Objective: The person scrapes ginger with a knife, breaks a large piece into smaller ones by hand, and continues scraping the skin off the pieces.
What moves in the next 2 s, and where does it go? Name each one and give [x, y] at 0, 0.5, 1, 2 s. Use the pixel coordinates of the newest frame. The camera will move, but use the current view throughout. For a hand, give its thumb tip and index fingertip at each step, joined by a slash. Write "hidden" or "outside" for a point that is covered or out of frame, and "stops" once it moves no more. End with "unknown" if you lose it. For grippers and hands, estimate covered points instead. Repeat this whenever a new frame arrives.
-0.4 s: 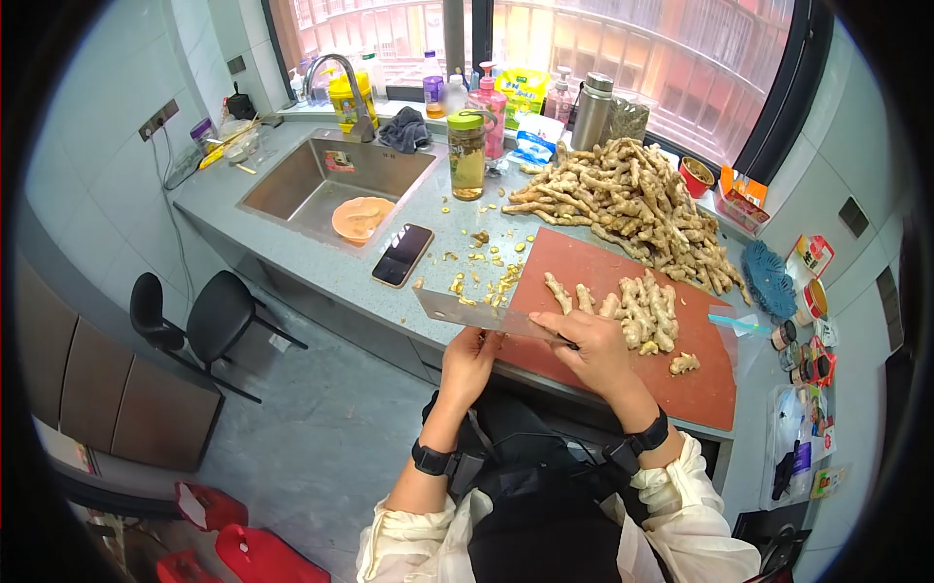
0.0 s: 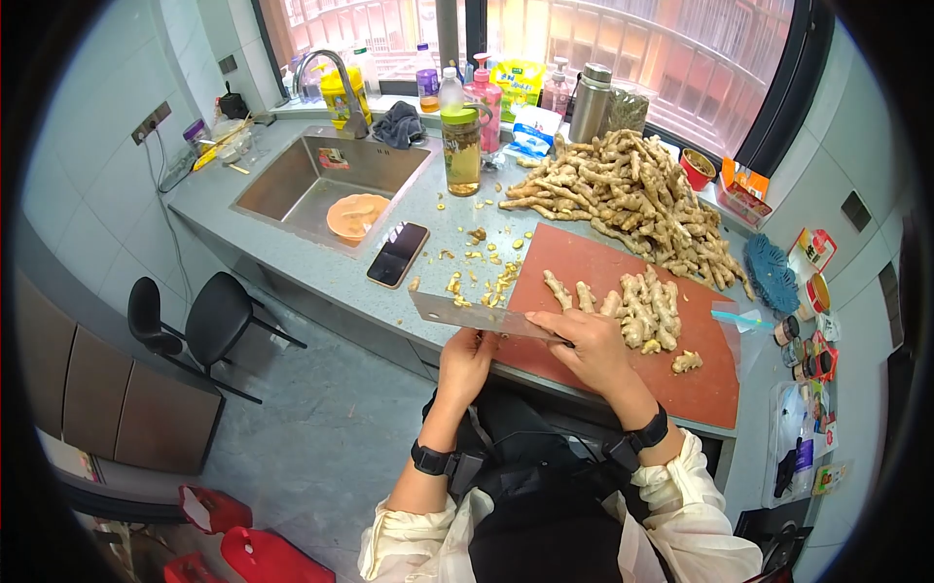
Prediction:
steel cleaver with black handle: [485, 318] [515, 277] [497, 317] [482, 348]
long piece of ginger: [480, 337] [477, 311] [484, 324] [483, 318]
left hand: [493, 330]/[493, 331] [482, 322]/[480, 296] [494, 333]/[480, 304] [487, 331]/[481, 313]
right hand: [554, 343]/[538, 316] [559, 317]/[552, 296] [557, 346]/[543, 319] [535, 365]/[525, 339]

